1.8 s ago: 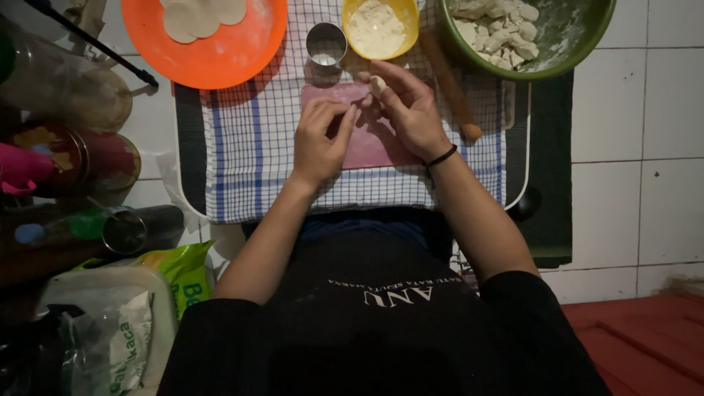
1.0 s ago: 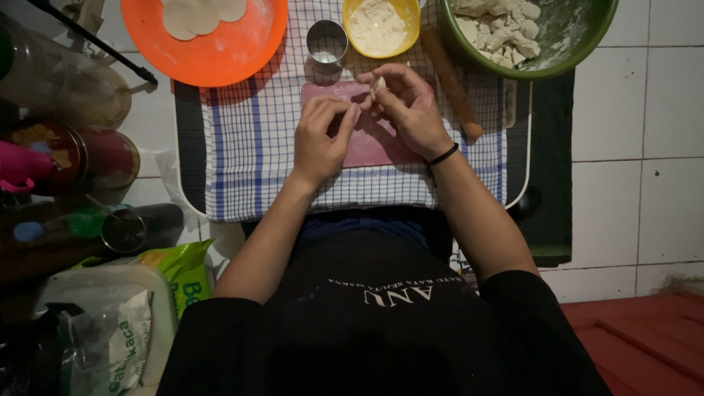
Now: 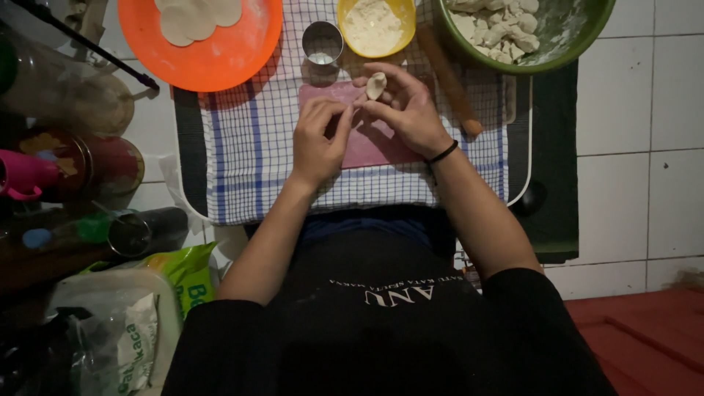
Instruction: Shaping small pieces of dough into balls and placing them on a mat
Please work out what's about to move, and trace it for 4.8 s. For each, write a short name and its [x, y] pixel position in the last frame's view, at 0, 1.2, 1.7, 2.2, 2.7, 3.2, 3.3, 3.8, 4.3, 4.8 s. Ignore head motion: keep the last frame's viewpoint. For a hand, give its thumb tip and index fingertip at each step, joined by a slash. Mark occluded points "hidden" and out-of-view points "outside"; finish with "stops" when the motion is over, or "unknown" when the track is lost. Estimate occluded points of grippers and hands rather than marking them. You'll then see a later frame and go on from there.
right hand: [366, 110]/[366, 66] [384, 86]/[366, 74] [371, 100]/[364, 70] [373, 99]/[368, 95] [373, 93]/[368, 58] [374, 96]/[369, 68] [376, 97]/[368, 74] [370, 103]/[368, 73] [372, 97]/[369, 61] [369, 98]/[368, 62]

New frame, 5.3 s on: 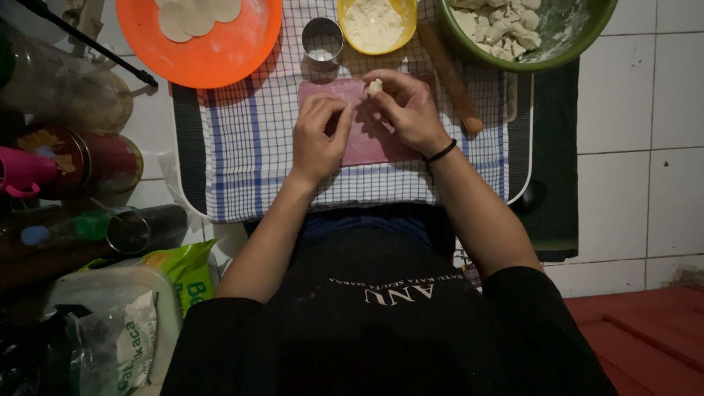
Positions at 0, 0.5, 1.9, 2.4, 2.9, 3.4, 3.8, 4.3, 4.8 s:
right hand: [370, 97]/[364, 78] [379, 87]/[368, 80] [365, 103]/[364, 62] [378, 88]/[370, 80] [373, 95]/[367, 68] [372, 96]/[370, 68] [372, 90]/[365, 73] stops

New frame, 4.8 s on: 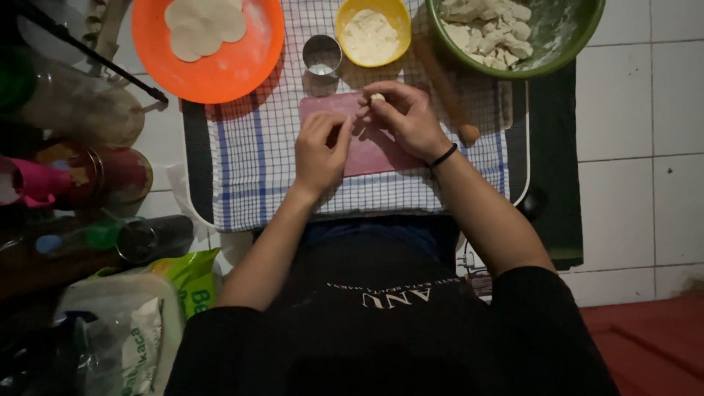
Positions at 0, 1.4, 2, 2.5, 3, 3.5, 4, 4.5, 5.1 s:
small piece of white dough: [377, 99] [377, 97] [378, 95] [382, 101] [376, 91] [366, 97] [355, 103] [365, 103] [364, 96]
left hand: [351, 122]/[351, 126] [354, 124]/[354, 126] [352, 122]/[353, 125] [353, 124]/[352, 125] [351, 116]/[353, 113] [346, 97]/[361, 83] [347, 102]/[361, 83] [345, 97]/[361, 82] [337, 91]/[356, 81]
right hand: [372, 101]/[365, 90] [374, 98]/[367, 88] [370, 98]/[364, 87] [378, 101]/[372, 97] [370, 104]/[369, 72] [352, 124]/[346, 119] [355, 117]/[344, 95] [360, 113]/[350, 100] [362, 113]/[351, 79]

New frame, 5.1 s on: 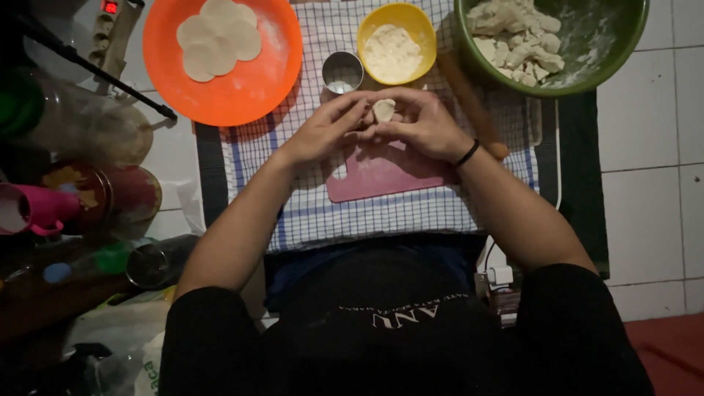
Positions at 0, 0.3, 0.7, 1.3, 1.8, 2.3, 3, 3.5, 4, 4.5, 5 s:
small piece of white dough: [384, 110] [384, 110] [372, 109] [374, 116] [377, 118] [378, 117] [379, 116] [372, 123] [380, 117] stops
right hand: [381, 127]/[370, 94] [379, 116]/[369, 110] [372, 128]/[357, 96] [372, 126]/[359, 112] [371, 128]/[360, 122] [375, 130]/[369, 131] [371, 120]/[360, 124] [372, 132]/[362, 115] [372, 120]/[360, 122] [373, 124]/[363, 127] [383, 108]/[356, 114]

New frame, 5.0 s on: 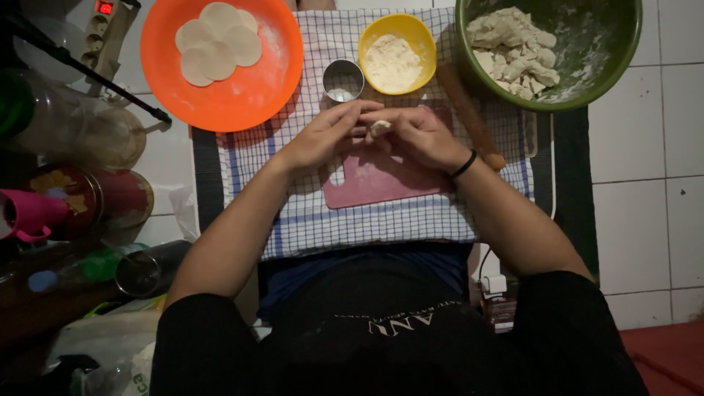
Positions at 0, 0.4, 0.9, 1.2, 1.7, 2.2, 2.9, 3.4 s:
small piece of white dough: [380, 129] [376, 135] [373, 132] [375, 136] [374, 143] [375, 135] [381, 137] [378, 131]
right hand: [386, 118]/[358, 123] [375, 144]/[361, 122] [374, 133]/[358, 124] [370, 142]/[360, 136] [378, 142]/[363, 131] [373, 149]/[361, 137] [371, 148]/[368, 149] [381, 122]/[361, 138]

